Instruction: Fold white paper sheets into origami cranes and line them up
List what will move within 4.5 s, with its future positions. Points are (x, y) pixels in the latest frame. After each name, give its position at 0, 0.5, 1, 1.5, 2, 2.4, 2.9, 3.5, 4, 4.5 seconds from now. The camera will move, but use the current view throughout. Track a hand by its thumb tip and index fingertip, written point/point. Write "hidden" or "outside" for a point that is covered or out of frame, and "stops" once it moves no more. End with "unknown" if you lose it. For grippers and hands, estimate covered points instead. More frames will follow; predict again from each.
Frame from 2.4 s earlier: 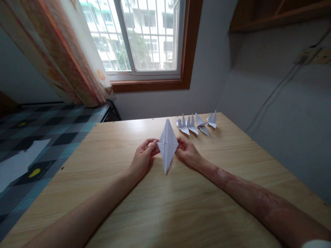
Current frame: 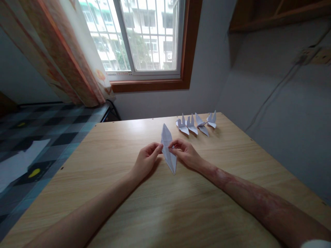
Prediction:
white folded paper crane: (168, 149) (167, 150) (168, 151) (168, 150) (168, 151) (168, 155) (166, 152) (168, 150) (167, 153) (167, 155)
left hand: (165, 146)/(166, 152) (168, 150)/(166, 149) (168, 150)/(165, 147) (167, 149)/(166, 148) (169, 152)/(167, 144) (168, 150)/(164, 148) (165, 147)/(164, 147) (166, 147)/(164, 149) (167, 149)/(166, 148) (169, 152)/(167, 152)
right hand: (168, 150)/(169, 149) (166, 153)/(168, 152) (167, 151)/(172, 142) (168, 151)/(167, 148) (170, 149)/(167, 143) (167, 150)/(168, 152) (166, 154)/(166, 152) (168, 149)/(170, 156) (169, 152)/(164, 154) (168, 152)/(170, 154)

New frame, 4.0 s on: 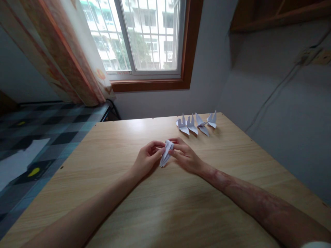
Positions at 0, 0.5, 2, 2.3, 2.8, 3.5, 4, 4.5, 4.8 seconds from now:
left hand: (167, 149)/(166, 148) (169, 152)/(167, 152) (169, 151)/(169, 152) (168, 149)/(168, 155) (164, 146)/(162, 153) (169, 153)/(168, 147) (170, 153)/(168, 153) (164, 147)/(163, 149) (163, 146)/(167, 145)
right hand: (168, 152)/(164, 154) (167, 152)/(170, 154) (168, 150)/(176, 156) (169, 150)/(172, 151) (166, 159)/(163, 146) (170, 148)/(173, 152) (169, 149)/(172, 147) (170, 153)/(165, 146) (168, 153)/(165, 151)

